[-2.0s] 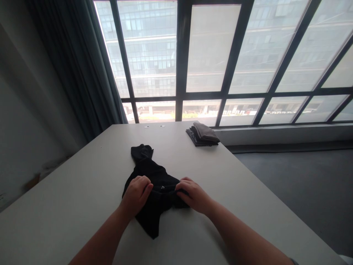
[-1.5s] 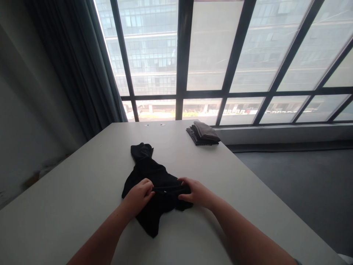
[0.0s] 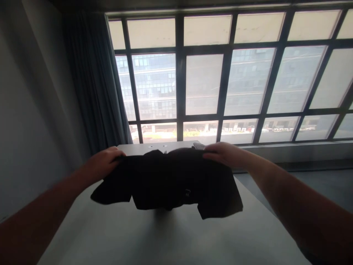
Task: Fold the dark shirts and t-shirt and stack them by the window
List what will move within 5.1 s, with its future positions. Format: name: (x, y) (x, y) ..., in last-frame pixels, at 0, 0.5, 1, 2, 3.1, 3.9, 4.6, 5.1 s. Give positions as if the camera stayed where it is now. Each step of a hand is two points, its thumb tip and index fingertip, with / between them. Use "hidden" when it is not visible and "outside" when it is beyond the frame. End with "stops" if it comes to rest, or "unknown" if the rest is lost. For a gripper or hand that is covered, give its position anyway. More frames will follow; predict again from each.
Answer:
black polo shirt: (167, 180) (168, 149) (176, 180) (167, 212) (164, 215) (162, 217) (162, 217) (160, 212)
left hand: (123, 160)/(126, 160) (80, 68)/(83, 73) (112, 100)/(115, 106) (135, 183)/(134, 180) (136, 192)/(136, 184) (143, 191)/(143, 184) (147, 174)/(143, 170) (124, 178)/(120, 176)
right hand: (202, 156)/(205, 160) (230, 78)/(231, 80) (219, 93)/(219, 102) (201, 177)/(202, 174) (196, 188)/(194, 178) (178, 189)/(178, 180) (180, 173)/(183, 168) unknown

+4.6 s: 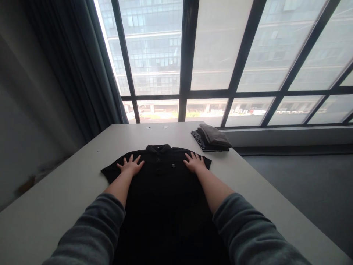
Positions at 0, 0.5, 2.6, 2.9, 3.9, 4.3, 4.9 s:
left hand: (144, 161)/(139, 156) (115, 165)/(111, 163) unknown

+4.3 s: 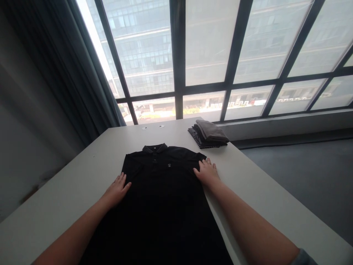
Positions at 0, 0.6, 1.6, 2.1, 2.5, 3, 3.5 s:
left hand: (129, 183)/(127, 174) (114, 200)/(113, 188) (113, 200)/(114, 188) (114, 199)/(113, 188) (113, 200)/(113, 188) (114, 199)/(113, 188) (119, 202)/(122, 188)
right hand: (195, 168)/(200, 161) (195, 164)/(198, 154) (196, 159)/(197, 151) (176, 181)/(172, 166) (169, 183)/(171, 167) (167, 185)/(168, 170) (167, 184)/(165, 170)

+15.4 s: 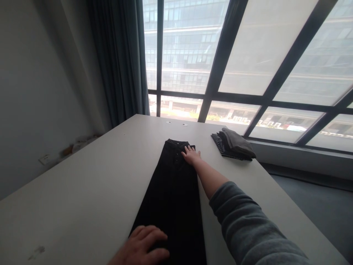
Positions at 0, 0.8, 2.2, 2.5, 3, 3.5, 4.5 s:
black polo shirt: (173, 194) (174, 193) (173, 225) (173, 225) (172, 221) (170, 224) (169, 229)
left hand: outside/(167, 255) (147, 239)/(158, 221) outside outside outside outside outside
right hand: (182, 152)/(185, 147) (183, 153)/(183, 148) outside outside outside outside outside

